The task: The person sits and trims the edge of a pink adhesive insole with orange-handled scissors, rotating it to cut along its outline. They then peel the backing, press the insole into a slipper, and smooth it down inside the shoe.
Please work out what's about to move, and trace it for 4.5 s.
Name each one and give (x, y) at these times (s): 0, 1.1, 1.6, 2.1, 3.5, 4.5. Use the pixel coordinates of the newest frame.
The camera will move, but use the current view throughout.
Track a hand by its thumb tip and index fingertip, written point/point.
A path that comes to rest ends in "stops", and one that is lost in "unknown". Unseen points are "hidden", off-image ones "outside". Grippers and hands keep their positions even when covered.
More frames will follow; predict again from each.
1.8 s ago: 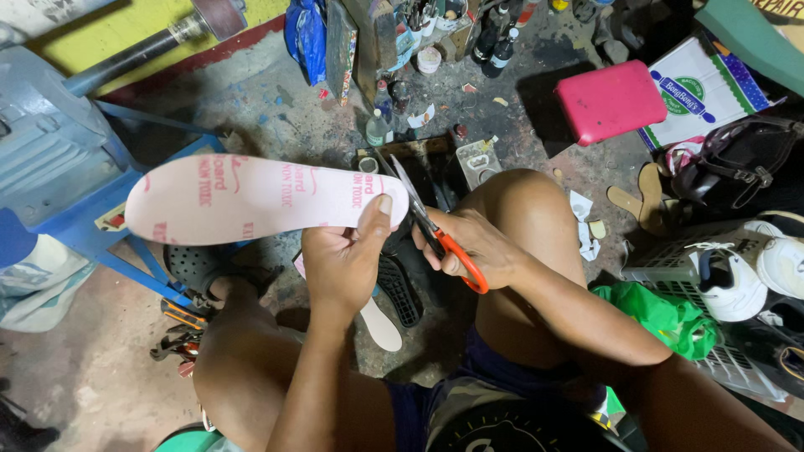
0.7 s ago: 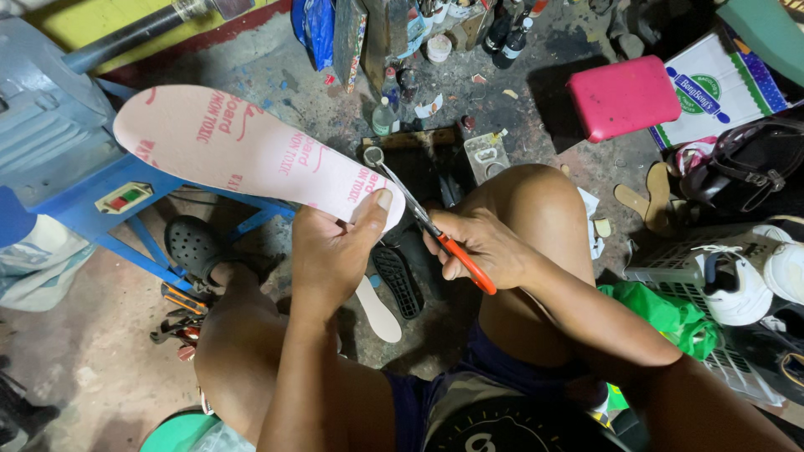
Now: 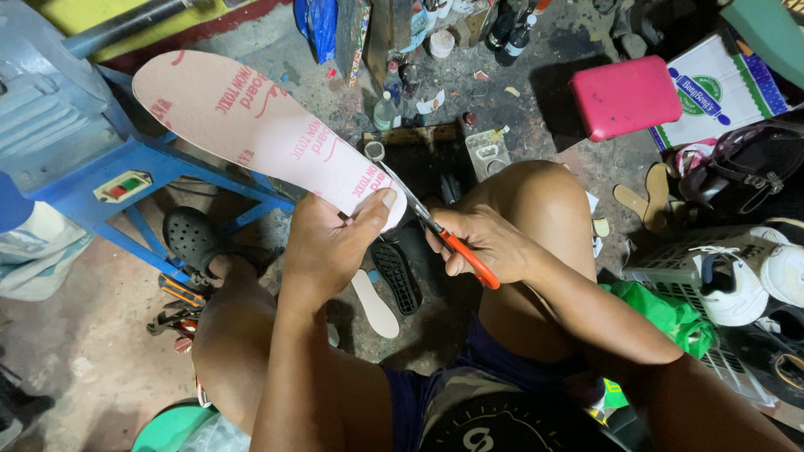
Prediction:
pink printed insole: (270, 136) (292, 129) (292, 131) (305, 131) (323, 149) (332, 154)
left hand: (387, 202)/(385, 201) (376, 192)/(377, 190) (377, 192)/(376, 200) (385, 202)/(384, 189) (375, 187)/(380, 183) (382, 190)/(390, 193)
right hand: (445, 275)/(440, 247) (436, 264)/(438, 243) (437, 272)/(444, 246) (442, 267)/(438, 247) (446, 261)/(420, 240) (443, 249)/(416, 241)

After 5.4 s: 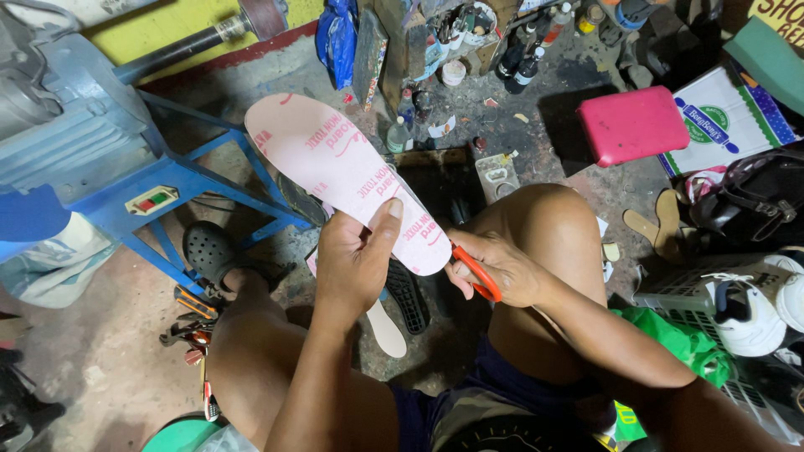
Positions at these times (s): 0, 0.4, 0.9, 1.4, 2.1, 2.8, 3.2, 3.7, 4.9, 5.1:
pink printed insole: (348, 178) (350, 190) (351, 194) (360, 194) (370, 200) (366, 208) (374, 211) (383, 216) (386, 241) (387, 244)
orange-handled scissors: (454, 250) (454, 262) (463, 268) (465, 261) (468, 263) (459, 261) (453, 254) (454, 254) (447, 260) (448, 260)
left hand: (394, 209)/(401, 210) (379, 204)/(383, 204) (378, 200)/(386, 209) (386, 201)/(396, 211) (396, 208)/(405, 206) (382, 202)/(387, 202) (392, 206)/(398, 206) (397, 209)/(403, 204) (374, 207)/(381, 204) (378, 209)/(381, 203)
right hand: (452, 265)/(430, 257) (443, 272)/(429, 267) (449, 279)/(422, 248) (449, 275)/(426, 256) (451, 268)/(423, 248) (446, 271)/(430, 258) (448, 269)/(427, 254) (451, 277)/(423, 251) (438, 277)/(424, 262) (444, 280)/(427, 262)

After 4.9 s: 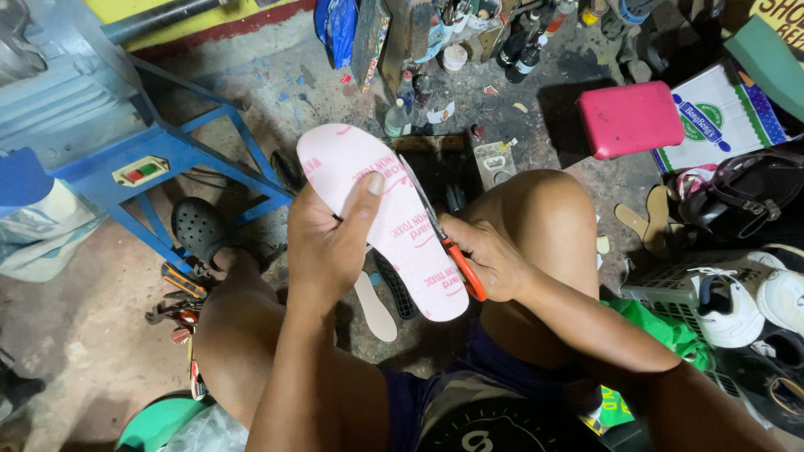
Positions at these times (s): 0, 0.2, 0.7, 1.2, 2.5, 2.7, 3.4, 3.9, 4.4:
pink printed insole: (386, 218) (387, 221) (390, 227) (390, 227) (385, 241) (383, 242) (377, 250) (377, 260) (375, 269)
left hand: (376, 182)/(382, 181) (380, 185)/(382, 180) (384, 193)/(388, 191) (386, 198)/(388, 193) (388, 214)/(392, 206) (377, 195)/(377, 182) (380, 205)/(378, 193) (384, 218)/(381, 205) (389, 225)/(390, 211)

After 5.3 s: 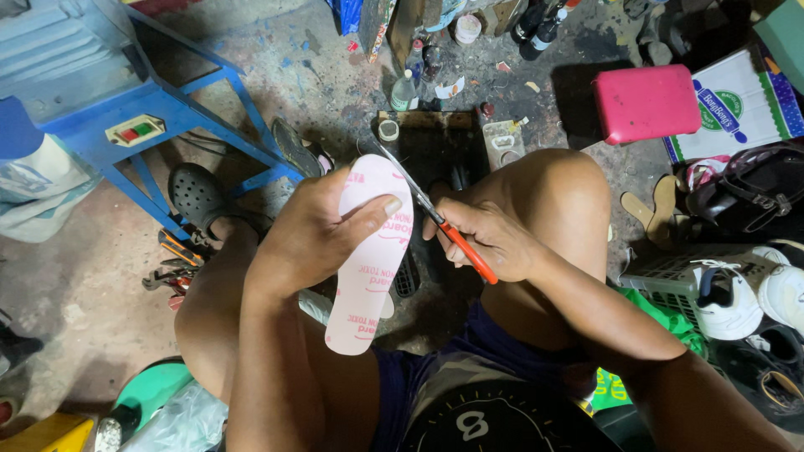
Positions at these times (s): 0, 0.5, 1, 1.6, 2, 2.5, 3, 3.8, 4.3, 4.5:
pink printed insole: (369, 254) (362, 261) (361, 273) (362, 282) (371, 274) (404, 217) (386, 190) (302, 188) (306, 189) (304, 194)
orange-handled scissors: (441, 222) (442, 224) (444, 229) (448, 233) (457, 188) (483, 145) (524, 111) (436, 177) stops
left hand: (391, 207)/(390, 200) (388, 214)/(387, 205) (391, 229)/(390, 219) (397, 240)/(398, 227) (407, 238)/(401, 226) (424, 197)/(404, 171) (470, 227)/(462, 215) (369, 141)/(398, 136) (376, 144)/(399, 140) (376, 146)/(402, 136)
right hand: (438, 249)/(433, 236) (443, 249)/(441, 244) (450, 257)/(444, 244) (453, 259)/(448, 249) (470, 227)/(447, 222) (448, 191)/(453, 192) (480, 155)/(478, 153) (440, 219)/(407, 170) (436, 215)/(408, 180) (447, 217)/(405, 179)

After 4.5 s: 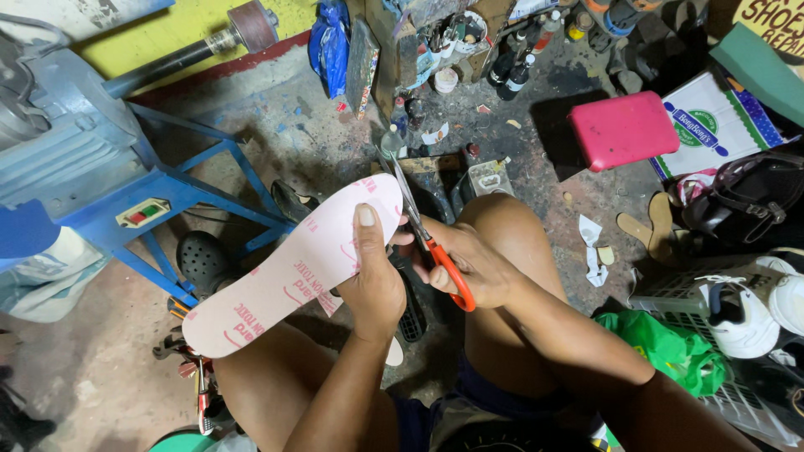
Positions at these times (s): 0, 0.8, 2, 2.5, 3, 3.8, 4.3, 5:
pink printed insole: (299, 264) (290, 268) (259, 271) (243, 257) (233, 245) (234, 240) stops
orange-handled scissors: (425, 235) (423, 238) (424, 246) (428, 248) (429, 250) stops
left hand: (362, 213)/(386, 198) (360, 215)/(379, 200) (360, 220)/(365, 205) (355, 222)/(363, 207) (361, 228)/(367, 215) stops
right hand: (433, 276)/(394, 237) (420, 271)/(408, 247) (420, 278)/(420, 260) (426, 285)/(426, 266) (424, 280)/(433, 274) (438, 292)/(433, 275) (446, 291)/(432, 274) (430, 291)/(443, 285)

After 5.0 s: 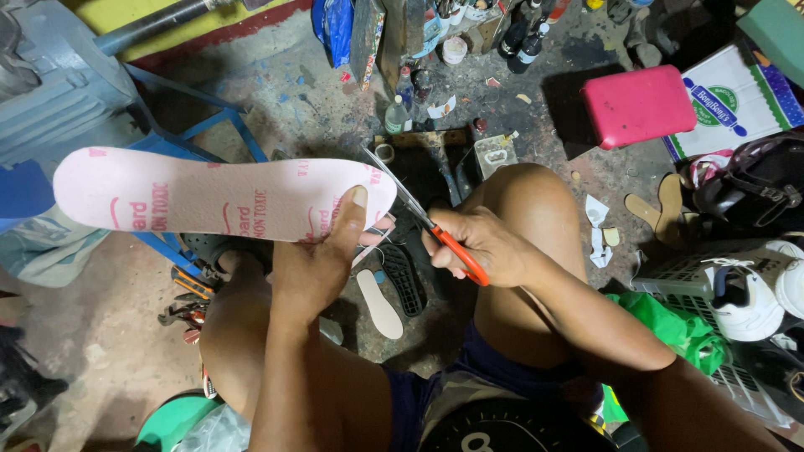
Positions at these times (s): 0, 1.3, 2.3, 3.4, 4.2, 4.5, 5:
pink printed insole: (227, 197) (209, 287) (100, 357) (135, 333) (371, 238) (361, 215) (344, 213)
orange-handled scissors: (431, 226) (320, 187) (377, 224) (374, 219) hidden hidden hidden
black rubber slipper sole: (403, 277) (403, 277) (403, 277) (403, 277) (394, 193) (406, 211) (368, 209)
left hand: (359, 198)/(366, 185) (288, 251)/(287, 241) (63, 408)/(128, 292) (102, 370)/(159, 305) (327, 239)/(325, 230) (322, 164)/(308, 173) (303, 175)/(319, 154)
right hand: (428, 261)/(442, 257) (344, 241)/(353, 233) (367, 239)/(382, 227) (389, 256)/(393, 247) (372, 156)/(374, 163) (378, 157)/(380, 172) (348, 167)/(348, 164)

